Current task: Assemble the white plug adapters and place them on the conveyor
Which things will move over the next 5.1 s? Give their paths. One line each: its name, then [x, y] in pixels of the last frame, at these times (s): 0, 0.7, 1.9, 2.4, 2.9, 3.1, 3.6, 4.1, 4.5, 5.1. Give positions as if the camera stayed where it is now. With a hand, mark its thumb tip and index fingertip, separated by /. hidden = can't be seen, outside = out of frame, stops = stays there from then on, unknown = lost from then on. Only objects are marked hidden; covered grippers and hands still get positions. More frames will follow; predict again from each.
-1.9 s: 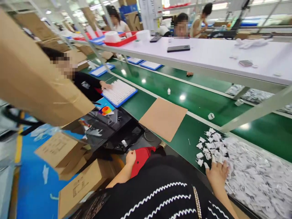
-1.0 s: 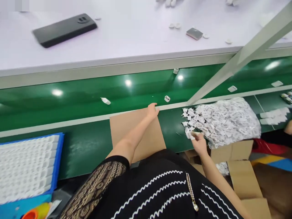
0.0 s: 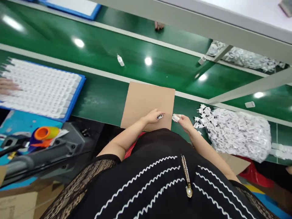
handful of white pronged plug caps: [176, 118] [165, 112] [166, 122] [164, 118] [164, 116] [165, 115] [160, 113] [158, 113] hidden hidden
left hand: [158, 121]/[165, 113] [161, 118]/[162, 114] [154, 120]/[153, 114] [162, 117]/[161, 118] [155, 113]/[155, 113] [156, 118]/[153, 111] [159, 116]/[158, 113] stops
right hand: [173, 117]/[174, 117] [162, 114]/[163, 111] [162, 125]/[165, 122] [163, 121]/[163, 116] [162, 117]/[162, 115] [162, 115]/[162, 114] [161, 116]/[157, 114] [159, 115]/[158, 115] [159, 115]/[157, 114] [159, 115]/[159, 116]

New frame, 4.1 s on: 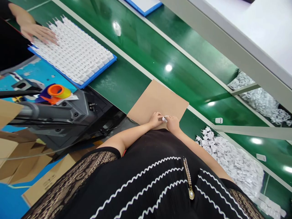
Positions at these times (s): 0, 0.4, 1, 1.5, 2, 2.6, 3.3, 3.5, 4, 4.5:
white adapter housing: [163, 119] [164, 119] [164, 119] [163, 120] [170, 100] [169, 80] [139, 51] stops
white adapter housing: [219, 120] [219, 120] [219, 120] [219, 120] [219, 120] [219, 120] [206, 97] [194, 109] [173, 117] [171, 115]
handful of white pronged plug caps: [167, 118] hidden hidden hidden [193, 132] [204, 134] [202, 137] [195, 133] [177, 120] [173, 118]
left hand: [165, 121]/[165, 118] [165, 121]/[165, 119] [164, 121]/[165, 119] [163, 122]/[164, 120] [168, 103]/[169, 101] [171, 85]/[168, 76] [191, 105]/[193, 101] [179, 113]/[184, 111] [169, 121]/[170, 117] [169, 121]/[169, 118]
right hand: [167, 120]/[165, 120] [166, 120]/[165, 118] [166, 120]/[166, 121] [167, 122]/[164, 121] [193, 131]/[199, 128] [203, 135]/[206, 132] [201, 134]/[200, 133] [195, 131]/[194, 130] [175, 121]/[174, 118] [174, 120]/[170, 119]

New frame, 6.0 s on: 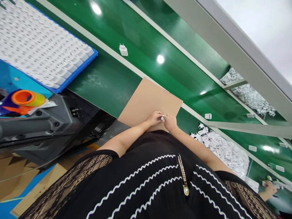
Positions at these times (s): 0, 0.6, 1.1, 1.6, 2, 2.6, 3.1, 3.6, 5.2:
white adapter housing: [162, 118] [168, 100] [166, 81] [155, 71] stops
white adapter housing: [208, 116] [208, 116] [208, 116] [208, 116] [205, 105] [178, 120] [162, 124] [161, 124] [175, 105]
handful of white pronged plug caps: hidden [190, 130] [196, 128] [189, 135] [187, 142] [185, 132] [167, 121] hidden [178, 141]
left hand: [162, 120]/[164, 118] [167, 103]/[167, 100] [168, 85]/[165, 77] [194, 109]/[194, 97] [197, 112]/[196, 102] [171, 122]/[174, 119] [163, 124]/[164, 121] [163, 124]/[163, 122] [167, 105]/[168, 103]
right hand: [165, 119]/[163, 119] [190, 128]/[195, 125] [196, 129]/[198, 125] [187, 133]/[190, 133] [184, 139]/[186, 140] [185, 131]/[184, 130] [168, 124]/[164, 120] [165, 123]/[162, 122] [177, 140]/[179, 135]

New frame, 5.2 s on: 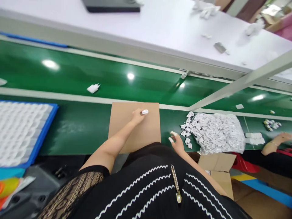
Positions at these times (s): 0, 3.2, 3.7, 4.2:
white adapter housing: [145, 112] [122, 100] stops
handful of white pronged plug caps: [172, 139] [174, 131] [174, 132] [176, 122]
right hand: [170, 138]/[170, 133] [174, 135]/[170, 134] [176, 136]/[172, 136] [178, 124]/[175, 121]

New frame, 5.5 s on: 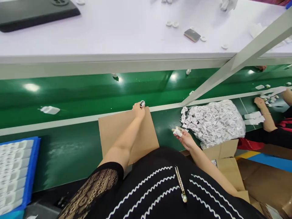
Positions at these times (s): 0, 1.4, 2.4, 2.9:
white adapter housing: [142, 104] [144, 138] [137, 127] [121, 105]
handful of white pronged plug caps: [178, 131] hidden [172, 125] hidden
left hand: [143, 106]/[143, 103] [148, 137]/[147, 134] [140, 128]/[140, 125] [124, 106]/[122, 104]
right hand: [176, 132]/[176, 128] [149, 137]/[147, 137] [171, 125]/[171, 118] [185, 114]/[185, 111]

